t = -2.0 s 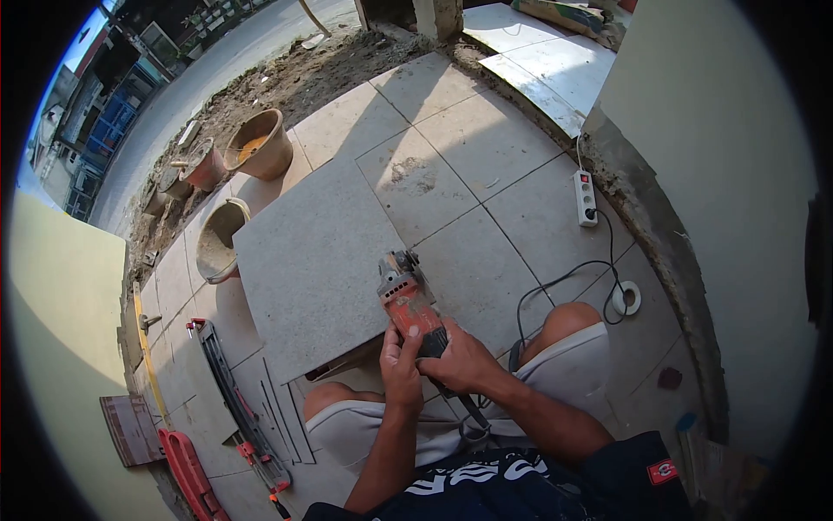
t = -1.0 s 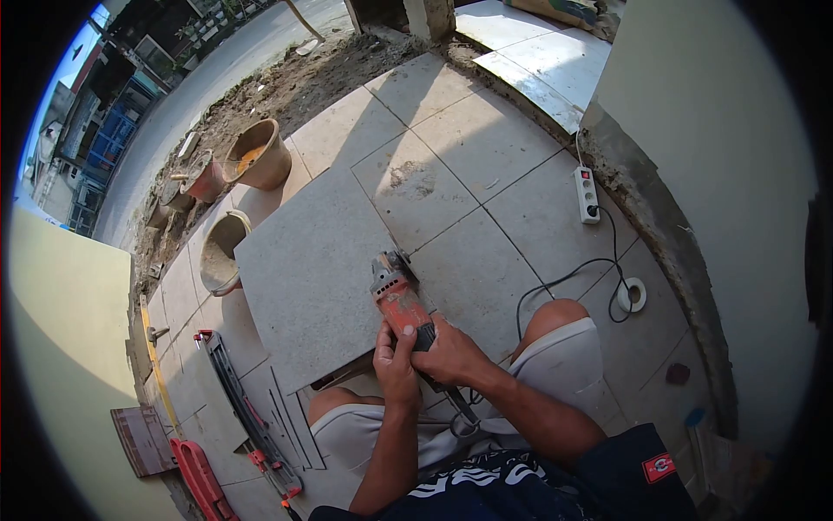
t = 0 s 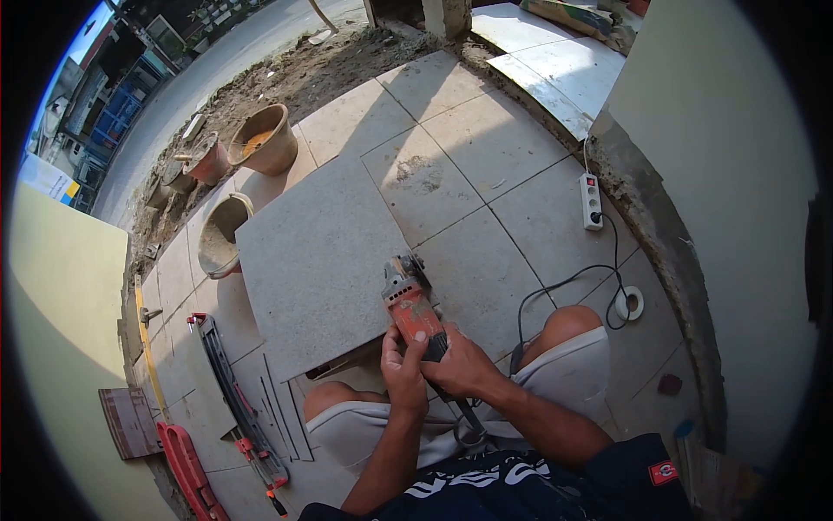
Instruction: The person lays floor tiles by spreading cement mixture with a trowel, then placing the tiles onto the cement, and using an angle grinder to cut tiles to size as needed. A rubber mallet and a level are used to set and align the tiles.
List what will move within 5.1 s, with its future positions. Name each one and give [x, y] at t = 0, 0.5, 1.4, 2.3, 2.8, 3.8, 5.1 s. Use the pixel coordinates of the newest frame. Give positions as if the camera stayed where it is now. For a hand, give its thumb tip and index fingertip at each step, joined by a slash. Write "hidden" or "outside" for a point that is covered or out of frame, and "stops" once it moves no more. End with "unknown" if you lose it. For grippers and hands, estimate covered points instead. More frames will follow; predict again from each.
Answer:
red angle grinder: [414, 310] [420, 311] [428, 297] [395, 300] [373, 321] [364, 330] [376, 320]
left hand: [421, 335]/[408, 315] [432, 347]/[399, 314] [430, 335]/[400, 301] [359, 317]/[415, 289] [335, 337]/[395, 306] [323, 337]/[374, 314] [331, 321]/[381, 305]
right hand: [415, 363]/[442, 340] [419, 360]/[447, 339] [425, 353]/[449, 324] [407, 370]/[405, 317] [401, 384]/[399, 329] [381, 390]/[387, 339] [387, 382]/[380, 348]

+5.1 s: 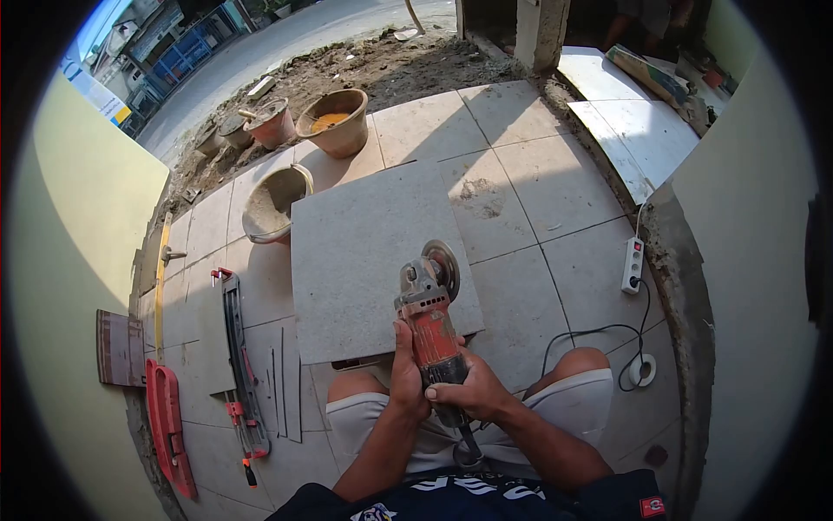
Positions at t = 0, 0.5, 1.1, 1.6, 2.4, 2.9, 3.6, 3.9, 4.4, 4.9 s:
red angle grinder: [432, 332] [446, 304] [455, 296] [452, 300] [429, 290] [435, 197] [425, 182] stops
left hand: [388, 323]/[437, 319] [421, 340]/[457, 339] [432, 339]/[442, 329] [449, 330]/[457, 332] [393, 335]/[438, 335] [371, 364]/[337, 294] unknown
right hand: [430, 394]/[425, 359] [432, 365]/[448, 315] [473, 295]/[453, 288] [468, 291]/[452, 298] [434, 349]/[436, 314] [420, 224]/[436, 224] [407, 203]/[422, 200] [408, 202]/[423, 199] [409, 205]/[426, 203] [411, 208]/[425, 206]

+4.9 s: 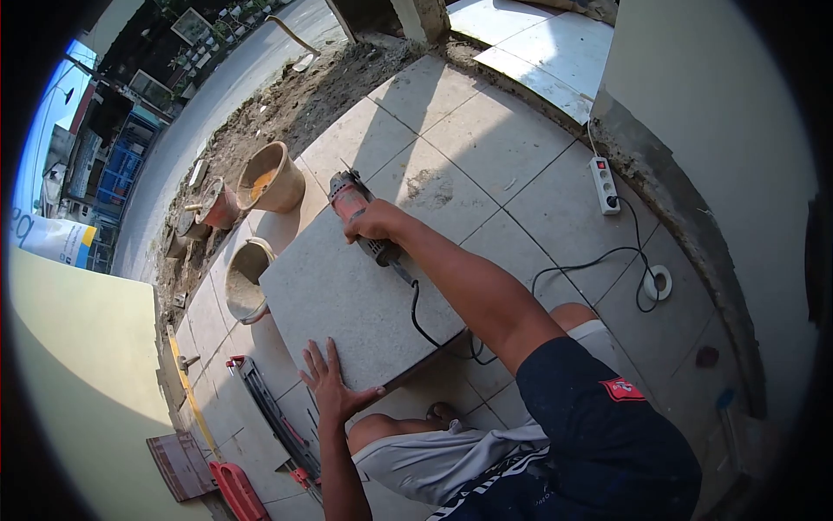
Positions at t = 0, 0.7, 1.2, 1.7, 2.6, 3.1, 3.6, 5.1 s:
red angle grinder: [358, 215] [362, 220] [362, 222] [364, 226] [371, 233] [376, 238] [378, 243] [390, 259]
right hand: [350, 242]/[365, 232] [352, 246]/[368, 236] [355, 248]/[373, 241] [359, 254]/[375, 246] [365, 262]/[384, 255] [370, 269]/[388, 263] [373, 273]/[391, 268] [388, 292]/[409, 286]

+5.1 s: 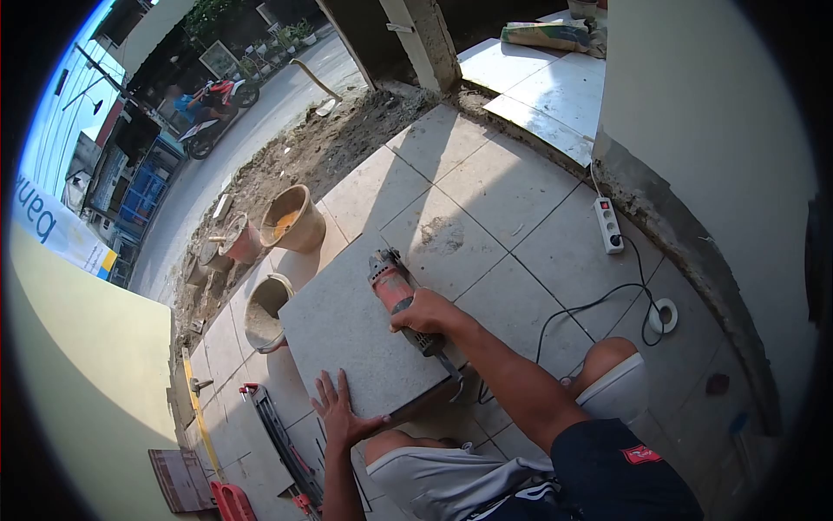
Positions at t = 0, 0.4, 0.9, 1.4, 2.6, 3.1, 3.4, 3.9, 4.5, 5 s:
red angle grinder: [400, 298] [401, 300] [406, 306] [410, 314] [419, 328] [422, 334] [422, 335] [425, 339] [401, 306] [374, 265]
right hand: [396, 327]/[417, 323] [397, 332]/[418, 326] [401, 338]/[421, 333] [408, 345]/[428, 340] [421, 365]/[437, 357] [425, 371]/[442, 363] [425, 373]/[442, 365] [429, 379]/[446, 369] [398, 336]/[418, 332] [365, 287]/[383, 283]

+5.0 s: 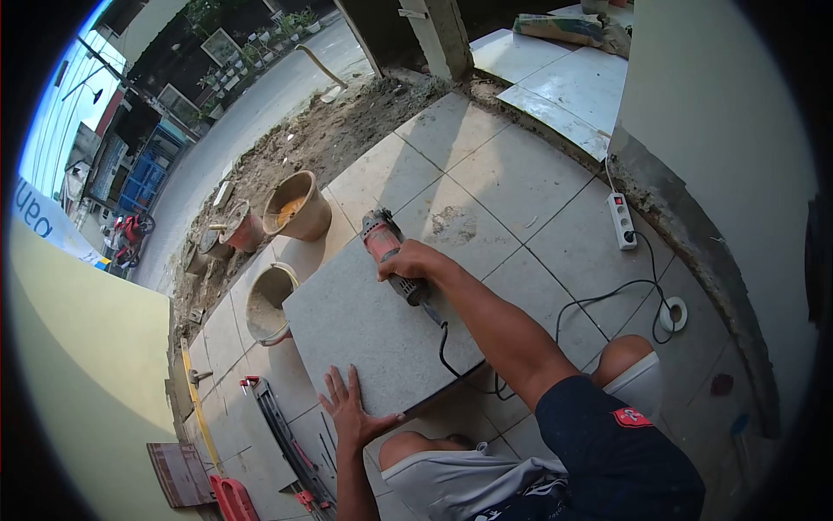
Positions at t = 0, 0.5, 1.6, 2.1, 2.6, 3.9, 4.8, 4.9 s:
red angle grinder: [389, 254] [402, 275] [437, 320] [444, 331] [440, 326] [475, 373] [462, 380] [452, 381]
right hand: [380, 277]/[398, 273] [398, 303]/[418, 298] [432, 355]/[455, 347] [441, 366]/[462, 359] [436, 360]/[456, 354] [474, 414]/[487, 389] [470, 427]/[476, 381] [463, 418]/[468, 369]

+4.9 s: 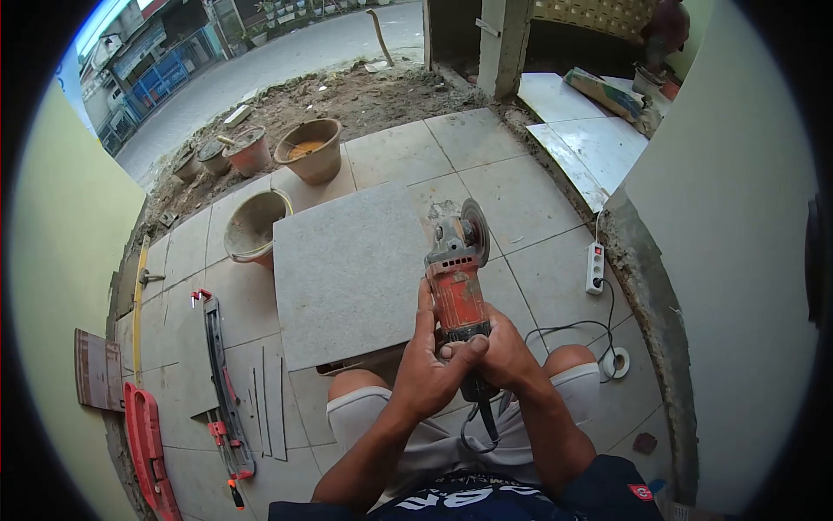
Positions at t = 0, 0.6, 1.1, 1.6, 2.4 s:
red angle grinder: [459, 297] [507, 274] [553, 236] [565, 261] [554, 261]
left hand: [484, 343]/[430, 283] [468, 325]/[439, 284] [460, 400]/[414, 345] [447, 393]/[416, 353] [279, 336]/[257, 317]
right hand: [446, 347]/[451, 316] [490, 324]/[512, 294] [543, 260]/[560, 247] [555, 284]/[576, 269] [514, 299]/[520, 290]

